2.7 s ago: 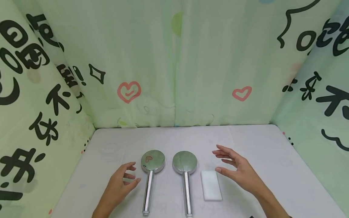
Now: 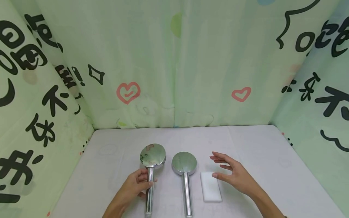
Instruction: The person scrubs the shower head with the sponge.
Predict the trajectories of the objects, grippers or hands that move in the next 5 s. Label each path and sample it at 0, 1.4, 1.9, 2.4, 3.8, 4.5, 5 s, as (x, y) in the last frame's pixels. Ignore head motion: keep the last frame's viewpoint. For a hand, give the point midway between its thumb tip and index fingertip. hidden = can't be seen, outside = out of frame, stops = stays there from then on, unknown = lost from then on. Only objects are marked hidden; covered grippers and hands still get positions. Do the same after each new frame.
chrome shower head: (151, 171) (161, 160) (164, 157) (165, 157) (165, 157) (164, 155) (163, 151)
left hand: (158, 176) (167, 168) (170, 165) (171, 165) (171, 164) (170, 161) (169, 158)
right hand: (217, 162) (213, 167) (209, 170) (210, 171) (208, 177) (214, 181) (217, 180)

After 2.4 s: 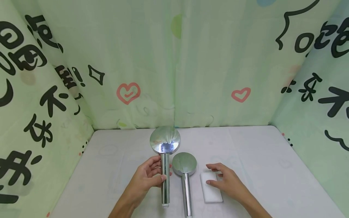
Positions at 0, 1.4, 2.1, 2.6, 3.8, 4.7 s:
chrome shower head: (165, 157) (165, 157) (164, 155) (163, 152) stops
white sponge: (211, 188) (206, 186) (210, 183) (210, 181) (211, 160) (209, 149)
left hand: (171, 165) (171, 164) (170, 162) (169, 158) stops
right hand: (210, 172) (208, 178) (215, 181) (217, 181) (217, 162) (215, 151)

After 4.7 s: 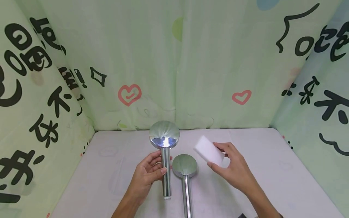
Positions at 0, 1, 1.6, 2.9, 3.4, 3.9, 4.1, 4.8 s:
chrome shower head: (165, 152) (169, 152) (173, 152) (178, 153) (179, 155) stops
white sponge: (209, 151) (205, 144) (199, 140) (188, 139) (189, 134) (189, 131) (190, 129) (189, 132)
left hand: (171, 159) (175, 158) (178, 159) (183, 160) (183, 161) stops
right hand: (216, 153) (211, 147) (206, 142) (196, 141) (197, 137) (197, 134) (198, 131) (197, 135)

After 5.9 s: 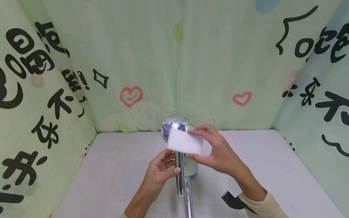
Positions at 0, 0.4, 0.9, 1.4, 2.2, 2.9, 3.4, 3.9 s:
white sponge: (185, 142) (185, 141) (185, 138) (185, 134) (186, 127) (184, 133) (184, 137) (185, 141)
left hand: (184, 157) (185, 159) (184, 160) (186, 161) (187, 164) (186, 161) (185, 159) (184, 157)
right hand: (193, 145) (194, 144) (194, 141) (194, 137) (194, 130) (192, 135) (192, 140) (193, 144)

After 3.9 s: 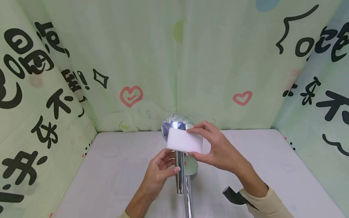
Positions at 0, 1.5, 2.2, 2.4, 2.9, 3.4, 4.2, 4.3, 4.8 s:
white sponge: (185, 141) (186, 133) (184, 132) (184, 134) (185, 137) (188, 133) (189, 128) (189, 129) (186, 135)
left hand: (184, 157) (185, 161) (187, 163) (186, 161) (184, 159) (184, 160) (187, 163) (187, 163) (185, 160)
right hand: (193, 143) (195, 136) (192, 136) (192, 138) (193, 140) (196, 136) (197, 131) (196, 133) (193, 138)

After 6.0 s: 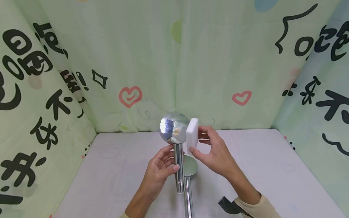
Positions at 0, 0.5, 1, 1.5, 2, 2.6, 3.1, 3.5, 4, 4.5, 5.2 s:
chrome shower head: (178, 147) (178, 147) (178, 147) (178, 147) (178, 149) (177, 147) (176, 145) (178, 147) (180, 150) (182, 153) (183, 155)
white sponge: (193, 136) (195, 135) (196, 132) (198, 129) (198, 127) (195, 131) (193, 134) (195, 132) (197, 128) (198, 124) (199, 119)
left hand: (182, 154) (183, 154) (182, 152) (182, 152) (182, 156) (181, 155) (180, 154) (183, 155) (184, 158) (186, 162) (187, 163)
right hand: (197, 139) (198, 137) (199, 135) (201, 132) (203, 130) (200, 134) (198, 137) (200, 133) (203, 128) (206, 123) (207, 119)

